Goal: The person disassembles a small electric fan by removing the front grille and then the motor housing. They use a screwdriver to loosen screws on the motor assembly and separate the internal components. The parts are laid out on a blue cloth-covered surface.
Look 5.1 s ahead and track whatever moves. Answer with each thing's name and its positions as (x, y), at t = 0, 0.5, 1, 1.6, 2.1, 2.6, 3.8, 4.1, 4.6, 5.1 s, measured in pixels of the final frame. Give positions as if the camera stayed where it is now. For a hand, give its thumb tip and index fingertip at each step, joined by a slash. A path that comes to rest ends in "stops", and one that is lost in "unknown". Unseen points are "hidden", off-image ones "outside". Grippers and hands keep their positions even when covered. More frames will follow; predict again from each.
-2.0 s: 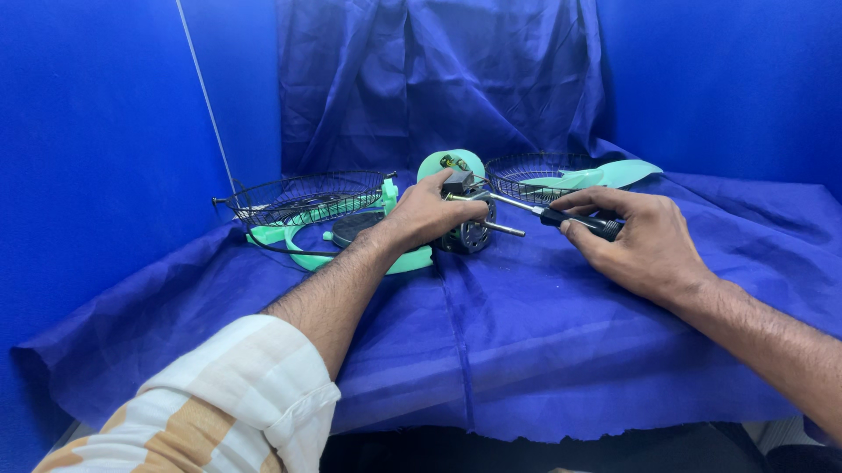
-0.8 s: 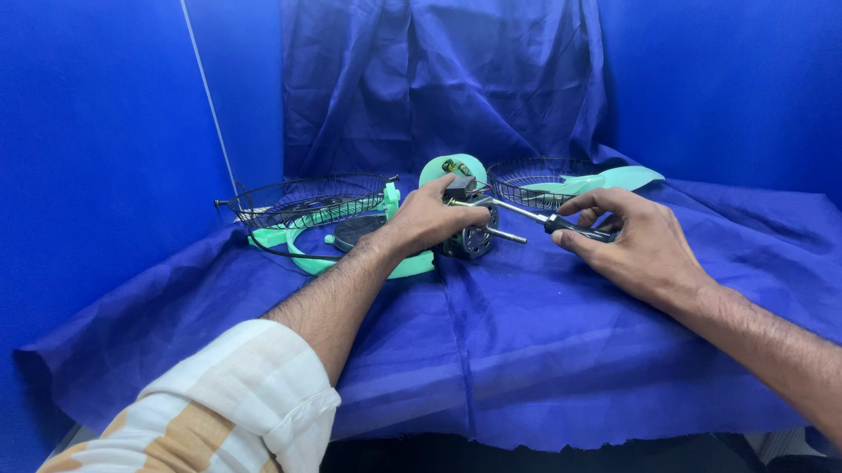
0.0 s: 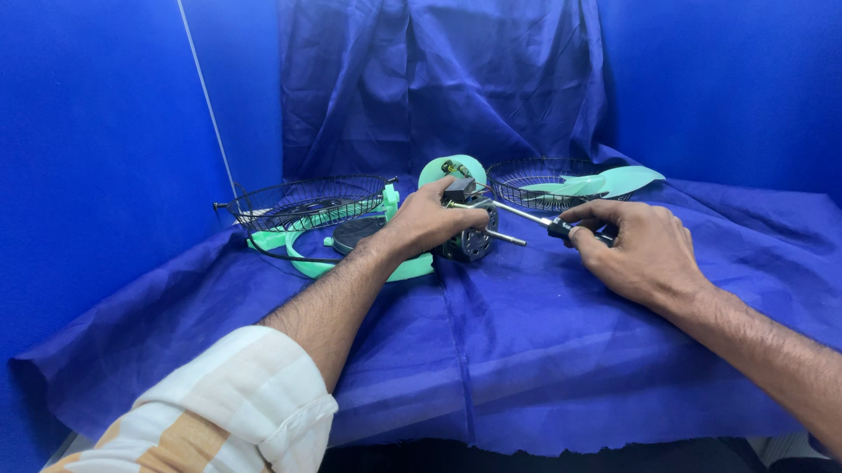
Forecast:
left hand: (480, 224)/(466, 191) (480, 226)/(472, 202) (475, 229)/(470, 203) (476, 226)/(470, 205) (478, 226)/(465, 196) (480, 226)/(453, 183) (477, 227)/(452, 184) (478, 227)/(451, 181) (479, 227)/(458, 186) (477, 227)/(450, 181)
right hand: (577, 236)/(567, 219) (575, 234)/(564, 216) (576, 235)/(566, 220) (579, 230)/(570, 217) (570, 233)/(561, 212) (569, 241)/(569, 217) (570, 225)/(571, 233) (567, 227)/(568, 219) (570, 234)/(571, 226) (557, 232)/(562, 222)

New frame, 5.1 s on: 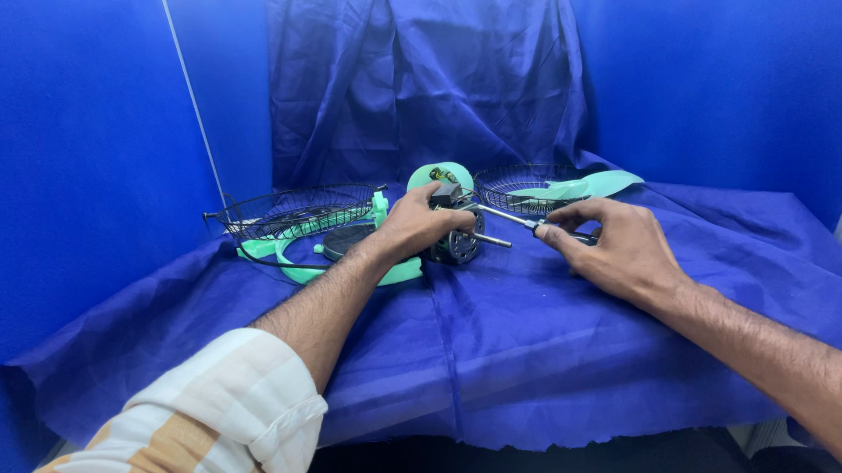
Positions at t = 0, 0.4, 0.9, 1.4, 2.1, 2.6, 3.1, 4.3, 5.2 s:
black-handled screwdriver: (541, 227) (540, 226) (541, 226) (542, 225) (544, 223) (547, 227) (547, 227) (555, 216) (550, 196)
right hand: (545, 234)/(550, 224) (546, 240)/(551, 220) (546, 235)/(555, 220) (550, 236)/(558, 214) (552, 240)/(562, 211) (556, 244)/(562, 210) (560, 246)/(554, 215) (554, 239)/(569, 222) (538, 217)/(550, 226)

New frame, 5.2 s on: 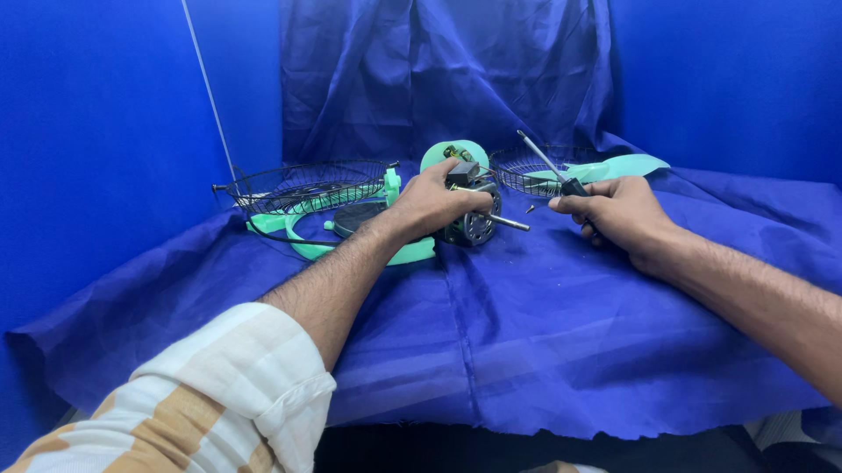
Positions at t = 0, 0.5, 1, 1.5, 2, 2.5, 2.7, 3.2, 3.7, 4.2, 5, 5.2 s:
black-handled screwdriver: (566, 183) (541, 168) (511, 156) (512, 159) (572, 173) (580, 186) (583, 186) (582, 187) (584, 185) (587, 187) (646, 175) (645, 175)
long metal screw: hidden hidden (484, 182) (486, 183) (540, 194) (564, 209) (568, 208) (567, 210) (571, 207) (572, 207) (584, 234) (584, 234)
left hand: (484, 209)/(462, 169) (486, 212)/(464, 168) (483, 213)/(473, 178) (485, 214)/(476, 180) (482, 214)/(473, 182) (470, 206)/(463, 201) (456, 180)/(466, 191) (455, 176)/(468, 176) (466, 170)/(469, 186) (455, 171)/(465, 181) (596, 186)/(594, 178) (558, 139)/(570, 125)
right hand: (552, 204)/(564, 214) (524, 193)/(533, 204) (496, 173)/(509, 180) (501, 181)/(511, 184) (556, 197)/(567, 199) (565, 212)/(573, 226) (566, 212)/(572, 226) (567, 214)/(574, 227) (568, 212)/(574, 226) (570, 213)/(576, 226) (630, 203)/(646, 219) (626, 200)/(641, 217)

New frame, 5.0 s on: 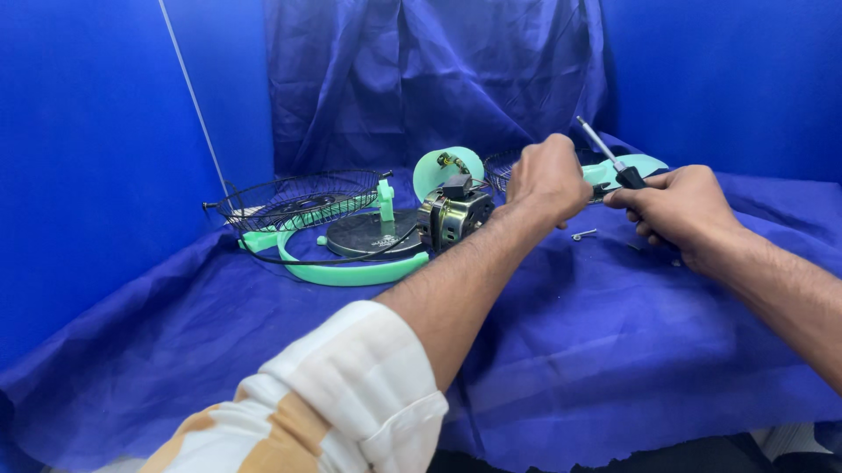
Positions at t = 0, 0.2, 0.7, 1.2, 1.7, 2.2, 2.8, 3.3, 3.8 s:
black-handled screwdriver: (625, 173) (624, 174) (559, 209) (561, 210) (557, 209) (551, 217) stops
left hand: (576, 187)/(574, 179) (536, 142)/(547, 128) (481, 221)/(435, 170) (477, 221)/(447, 192) (479, 212)/(440, 169) (481, 221)/(441, 188) (477, 231)/(444, 171) (483, 237)/(456, 173) (476, 240)/(464, 161)
right hand: (611, 201)/(628, 217) (607, 198)/(622, 215) (573, 227)/(567, 211) (573, 226)/(565, 214) (573, 230)/(567, 212) (572, 230)/(563, 217) (574, 232)/(563, 220) (573, 226)/(562, 232) (569, 222)/(560, 225)

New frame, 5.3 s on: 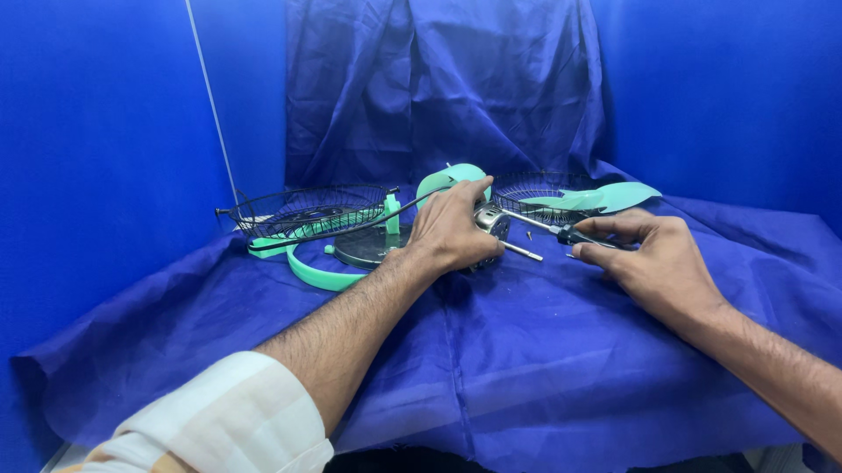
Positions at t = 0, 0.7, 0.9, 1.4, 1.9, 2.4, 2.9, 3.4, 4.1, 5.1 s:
right hand: (575, 244)/(575, 229) (574, 247)/(576, 234) (589, 228)/(587, 250) (585, 236)/(590, 256) (584, 231)/(591, 254) (583, 227)/(594, 256) (575, 238)/(583, 238) (592, 234)/(586, 244) (578, 241)/(584, 238) (587, 228)/(591, 258)

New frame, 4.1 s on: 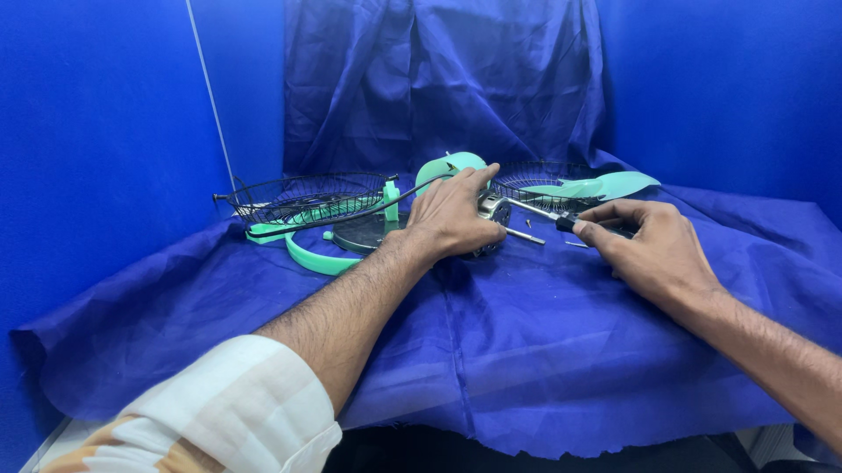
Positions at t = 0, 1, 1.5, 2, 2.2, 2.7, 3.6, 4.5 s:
right hand: (580, 227)/(586, 224) (590, 214)/(593, 244) (579, 228)/(588, 226) (583, 229)/(585, 216) (587, 221)/(591, 227) (588, 221)/(587, 237) (582, 230)/(589, 221) (591, 217)/(595, 240)

